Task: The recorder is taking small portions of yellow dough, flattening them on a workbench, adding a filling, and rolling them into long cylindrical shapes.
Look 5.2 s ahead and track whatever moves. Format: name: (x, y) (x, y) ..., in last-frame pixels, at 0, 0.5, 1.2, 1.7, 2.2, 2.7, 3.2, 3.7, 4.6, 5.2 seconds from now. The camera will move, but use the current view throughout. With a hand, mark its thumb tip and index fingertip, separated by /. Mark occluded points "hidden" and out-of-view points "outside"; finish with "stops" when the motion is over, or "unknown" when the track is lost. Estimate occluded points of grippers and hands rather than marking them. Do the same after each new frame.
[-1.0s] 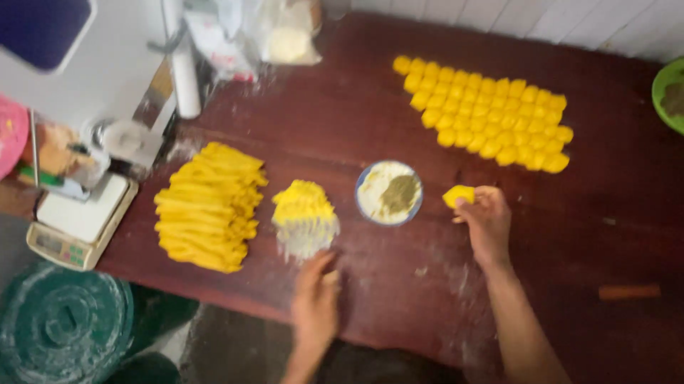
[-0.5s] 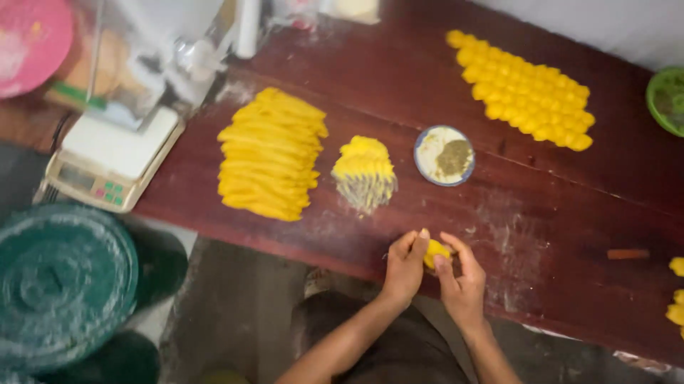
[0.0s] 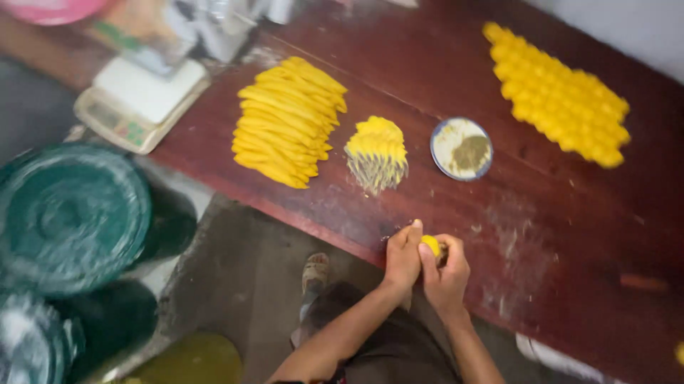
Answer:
small piece of yellow dough: (431, 246) (432, 260) (322, 243) (252, 293) (302, 261) (394, 300) (478, 251) (479, 239) (473, 239) (455, 228)
left hand: (418, 222)/(425, 242) (411, 235)/(416, 255) (302, 222)/(312, 240) (237, 274)/(245, 295) (292, 248)/(293, 266) (392, 294)/(390, 303) (463, 250)/(471, 230) (451, 234)/(463, 230) (449, 235)/(462, 231) (424, 218)/(432, 217)
right hand: (422, 245)/(433, 239) (456, 262)/(445, 259) (355, 212)/(355, 194) (351, 182)/(360, 151) (339, 180)/(343, 146) (472, 254)/(452, 231) (481, 288)/(495, 261) (433, 259)/(459, 233) (457, 267)/(500, 251) (417, 253)/(441, 229)

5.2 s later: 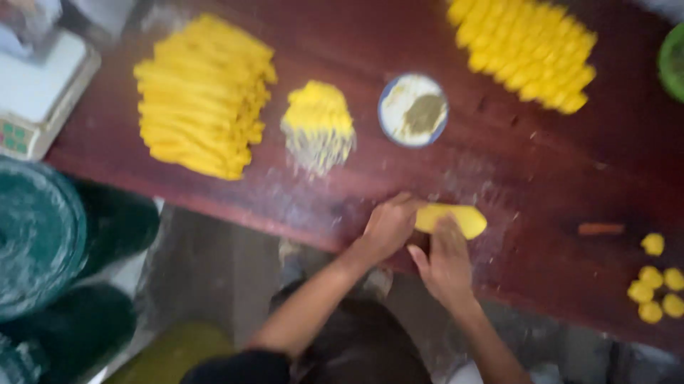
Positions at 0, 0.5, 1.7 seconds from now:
small piece of yellow dough: (450, 220) (470, 212) (463, 215)
left hand: (416, 213)/(425, 212) (421, 204)/(429, 187) (366, 240)/(366, 223)
right hand: (408, 247)/(435, 220) (395, 229)/(419, 195) (457, 254)/(490, 225)

